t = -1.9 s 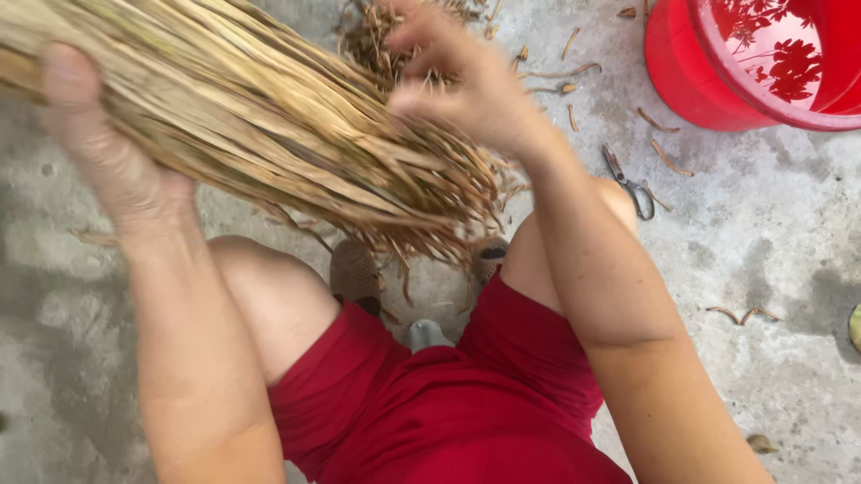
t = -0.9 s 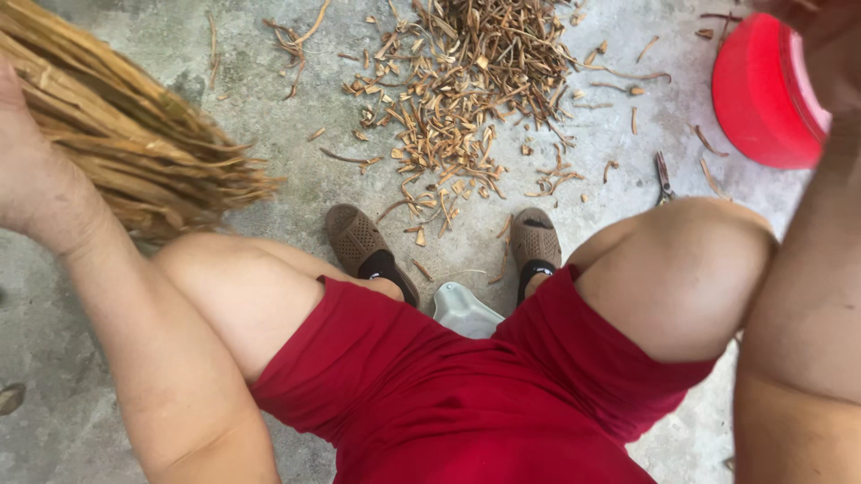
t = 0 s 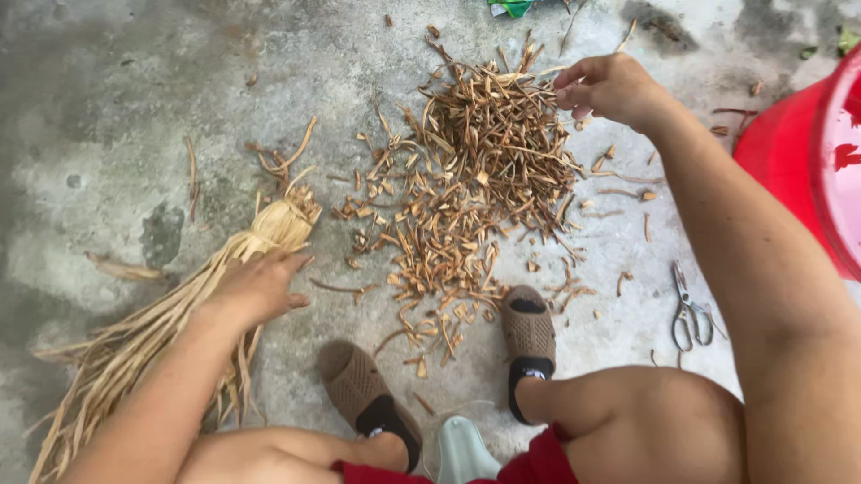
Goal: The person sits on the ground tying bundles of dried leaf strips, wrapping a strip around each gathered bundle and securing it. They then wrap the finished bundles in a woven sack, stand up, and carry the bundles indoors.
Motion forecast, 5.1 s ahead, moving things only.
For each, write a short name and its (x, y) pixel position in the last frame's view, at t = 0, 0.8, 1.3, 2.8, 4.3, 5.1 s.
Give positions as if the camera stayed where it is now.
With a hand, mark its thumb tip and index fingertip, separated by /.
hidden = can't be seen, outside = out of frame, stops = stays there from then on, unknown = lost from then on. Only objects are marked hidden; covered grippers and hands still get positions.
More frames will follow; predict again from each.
pale bundle of dried leaf strips: (182, 320) (193, 329) (185, 326) (178, 343) stops
printed green and white woven sack: (511, 7) (511, 7) outside (464, 157) (547, 160) (514, 126)
left hand: (304, 302)/(302, 253) (267, 299)/(263, 254) (262, 302)/(256, 254) (406, 275)/(385, 238) (306, 216)/(283, 198) (422, 278)/(413, 219)
right hand: (562, 98)/(559, 87) (527, 12)/(536, 1) outside (532, 158)/(544, 145) (739, 114)/(742, 103) (465, 155)/(480, 132)

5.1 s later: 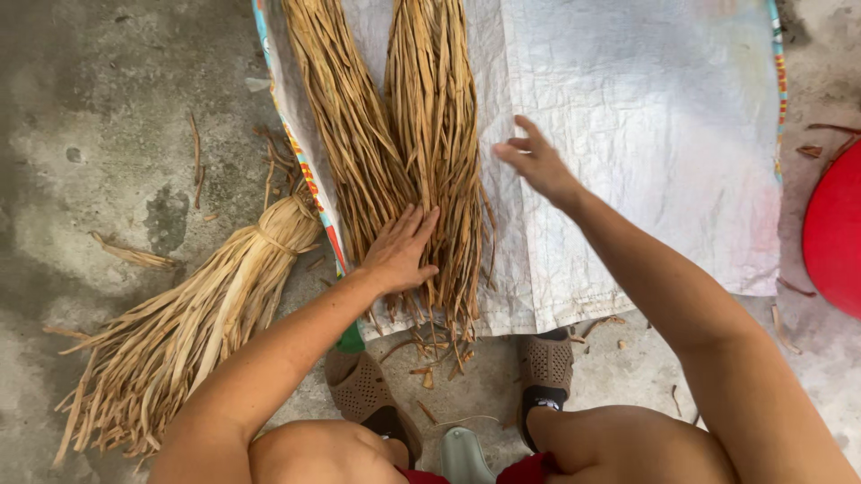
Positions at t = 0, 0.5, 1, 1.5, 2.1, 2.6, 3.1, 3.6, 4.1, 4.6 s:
thick double-tied bundle of dried leaf strips: (435, 134) (442, 136) (490, 202) (375, 175) (29, 356) outside (449, 352) (309, 324) hidden hidden
left hand: (438, 273)/(434, 208) (435, 246)/(439, 223) (381, 131)/(379, 123) (272, 152)/(313, 61) outside (412, 364)/(136, 333) (408, 314)/(334, 129) (324, 306)/(220, 170) unknown
right hand: (499, 148)/(519, 117) (442, 157)/(473, 112) (526, 253)/(528, 219) (520, 294)/(506, 221) (577, 262)/(548, 208) (422, 467)/(406, 206) (639, 282)/(524, 84) (594, 181)/(494, 42) (600, 54)/(569, 61) (603, 116)/(587, 98)

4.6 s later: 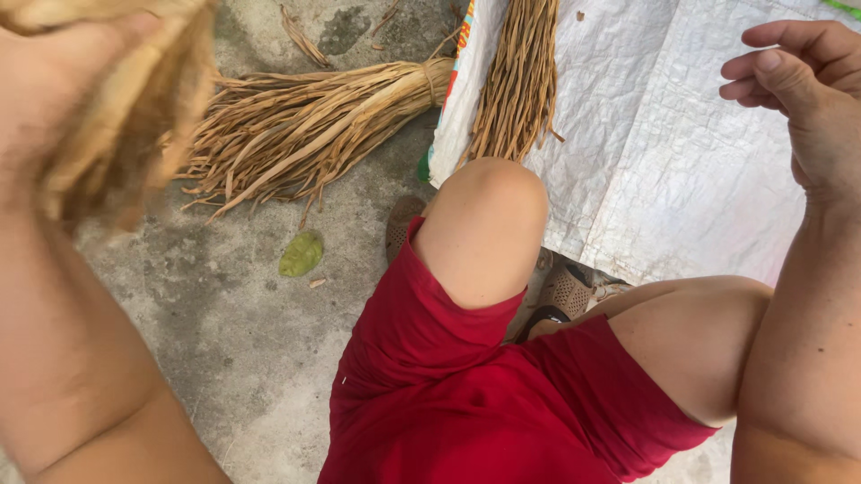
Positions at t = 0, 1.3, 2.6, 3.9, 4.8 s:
thick double-tied bundle of dried leaf strips: hidden (207, 136) (327, 182) (424, 47) (424, 47)
slim darker bundle of dried leaf strips: (521, 67) (521, 67) (521, 67) (521, 67) (511, 90)
printed green and white woven sack: (639, 128) (639, 128) (639, 128) (639, 128) (649, 112)
right hand: (763, 50)/(756, 38) (731, 74)/(733, 63) (706, 165)/(699, 140) (695, 170)/(690, 138) (506, 144)/(536, 125)

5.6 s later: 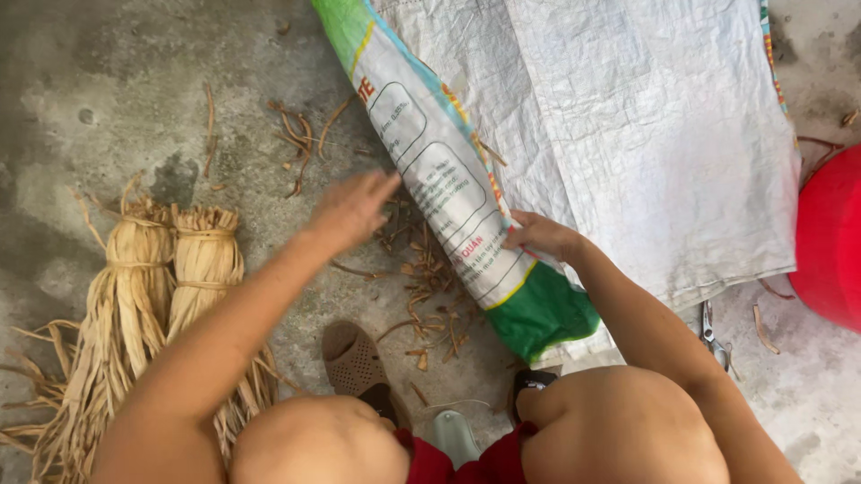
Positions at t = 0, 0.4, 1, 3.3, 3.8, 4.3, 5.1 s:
slim darker bundle of dried leaf strips: (396, 184) (397, 203) (356, 203) (739, 270) (742, 317) (786, 354) outside
printed green and white woven sack: (552, 155) (554, 175) (554, 175) hidden hidden hidden (492, 185)
left hand: (384, 218)/(398, 172) (362, 186)/(377, 141) (368, 191)/(324, 174) unknown
right hand: (496, 243)/(482, 221) (474, 272)/(479, 237) (430, 319)/(418, 268) (743, 285)/(772, 257) (744, 329)/(775, 304) (787, 361)/(818, 340) outside

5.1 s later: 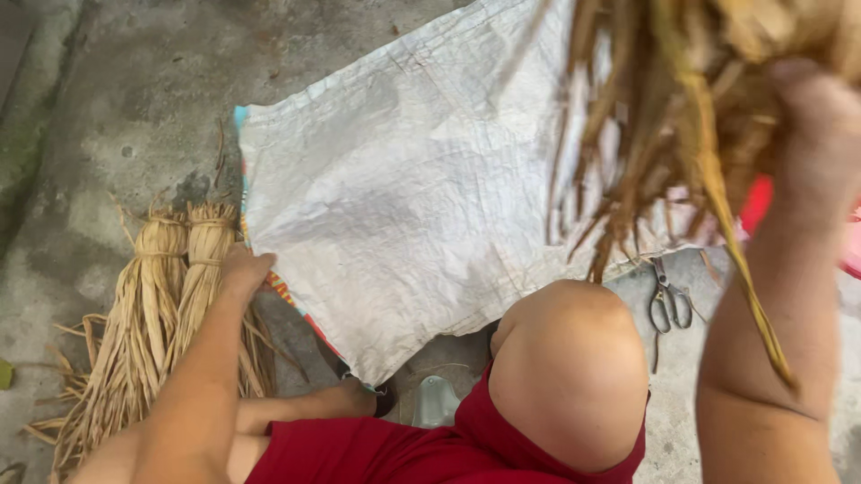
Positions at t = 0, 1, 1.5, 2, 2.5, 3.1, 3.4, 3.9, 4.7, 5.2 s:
slim darker bundle of dried leaf strips: (700, 87) (451, 170) (441, 174) (422, 146) (572, 79) (440, 159) (443, 155) (482, 128) hidden hidden
printed green and white woven sack: (457, 181) (463, 186) (460, 196) (460, 196) (460, 196) (460, 196) (463, 211) (531, 178) (514, 167) (512, 171)
left hand: (279, 247)/(262, 239) (293, 190)/(231, 148) (442, 118)/(383, 94) (403, 86)/(385, 78) (442, 63)/(489, 67) (344, 220)/(309, 185) (309, 272)/(273, 283) (479, 170)/(478, 157) (491, 208)/(516, 190) (462, 196)/(489, 181)
right hand: (770, 86)/(766, 72) (476, 216)/(513, 168) (482, 270)/(484, 226) (504, 263)/(503, 236) (592, 219)/(571, 207) (478, 275)/(505, 229) (479, 277)/(499, 222) (502, 260)/(510, 228) (483, 339)/(507, 280) (470, 310)/(507, 247)

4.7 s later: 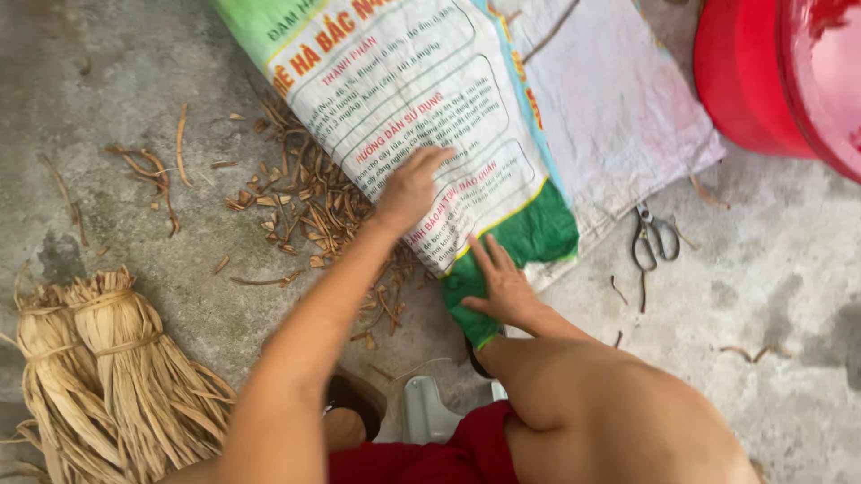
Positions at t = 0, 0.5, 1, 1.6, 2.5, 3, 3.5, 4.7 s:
printed green and white woven sack: (451, 108) (450, 114) (439, 134) (428, 138) (455, 111) (437, 126) (427, 146) (460, 75)
left hand: (436, 170)/(459, 141) (400, 158)/(426, 131) (391, 200)/(412, 170) (383, 221)/(407, 191) (435, 219)/(444, 198) (392, 181)/(432, 144) (411, 221)/(421, 169) (451, 206)/(453, 179)
right hand: (465, 306)/(475, 238) (443, 283)/(466, 207) (514, 159)/(546, 118) (474, 153)/(474, 151) (471, 257)/(496, 198) (484, 245)/(480, 187) (484, 258)/(495, 190) (552, 120)/(594, 23)

